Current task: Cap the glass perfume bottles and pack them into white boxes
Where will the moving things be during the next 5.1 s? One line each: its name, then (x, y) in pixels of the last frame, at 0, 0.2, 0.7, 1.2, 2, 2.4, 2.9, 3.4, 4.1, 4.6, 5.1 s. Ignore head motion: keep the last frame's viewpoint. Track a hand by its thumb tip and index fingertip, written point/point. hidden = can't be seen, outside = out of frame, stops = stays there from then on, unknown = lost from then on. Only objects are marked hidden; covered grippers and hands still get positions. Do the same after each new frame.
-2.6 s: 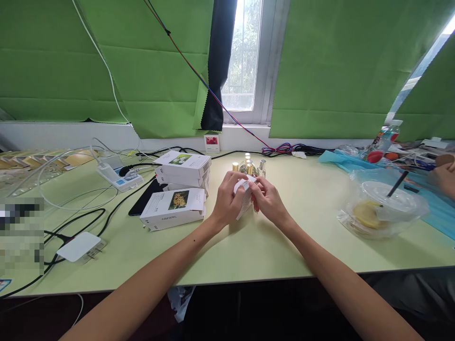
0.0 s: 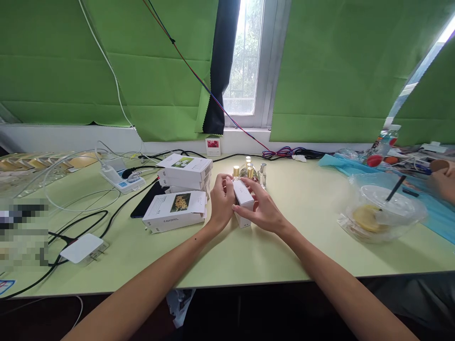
white perfume box with flower picture: (242, 202) (244, 201) (253, 200) (273, 190) (281, 182) (280, 181) (279, 178) stops
left hand: (230, 178)/(234, 183) (228, 178)/(232, 183) (235, 180)/(239, 184) (241, 185)/(245, 191) (249, 191)/(251, 197) (250, 192)/(252, 197) stops
right hand: (234, 208)/(239, 180) (240, 205)/(239, 181) (252, 191)/(249, 183) (274, 177)/(272, 174) (280, 185)/(285, 168) (281, 187)/(284, 168) (283, 189)/(283, 166) (286, 185)/(282, 163) (262, 187)/(259, 176) (251, 196)/(247, 178) (252, 197)/(247, 182)

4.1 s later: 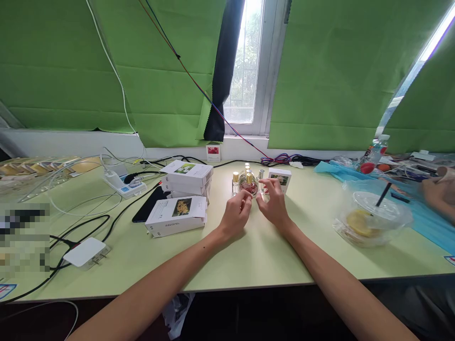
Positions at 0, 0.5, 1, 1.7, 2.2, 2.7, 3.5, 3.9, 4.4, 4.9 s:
left hand: (251, 198)/(252, 202) (251, 197)/(252, 201) (252, 198)/(253, 202) (252, 199)/(253, 202) (230, 187)/(215, 166) (227, 185)/(210, 165) (226, 185)/(212, 167) (225, 186)/(210, 167) (227, 187)/(214, 170) (223, 186)/(206, 168)
right hand: (261, 193)/(258, 182) (251, 201)/(246, 184) (251, 203)/(246, 187) (252, 202)/(245, 191) (253, 204)/(245, 191) (254, 204)/(245, 190) (253, 204)/(244, 191) (253, 204)/(244, 191) (255, 200)/(251, 182) (257, 197)/(258, 180)

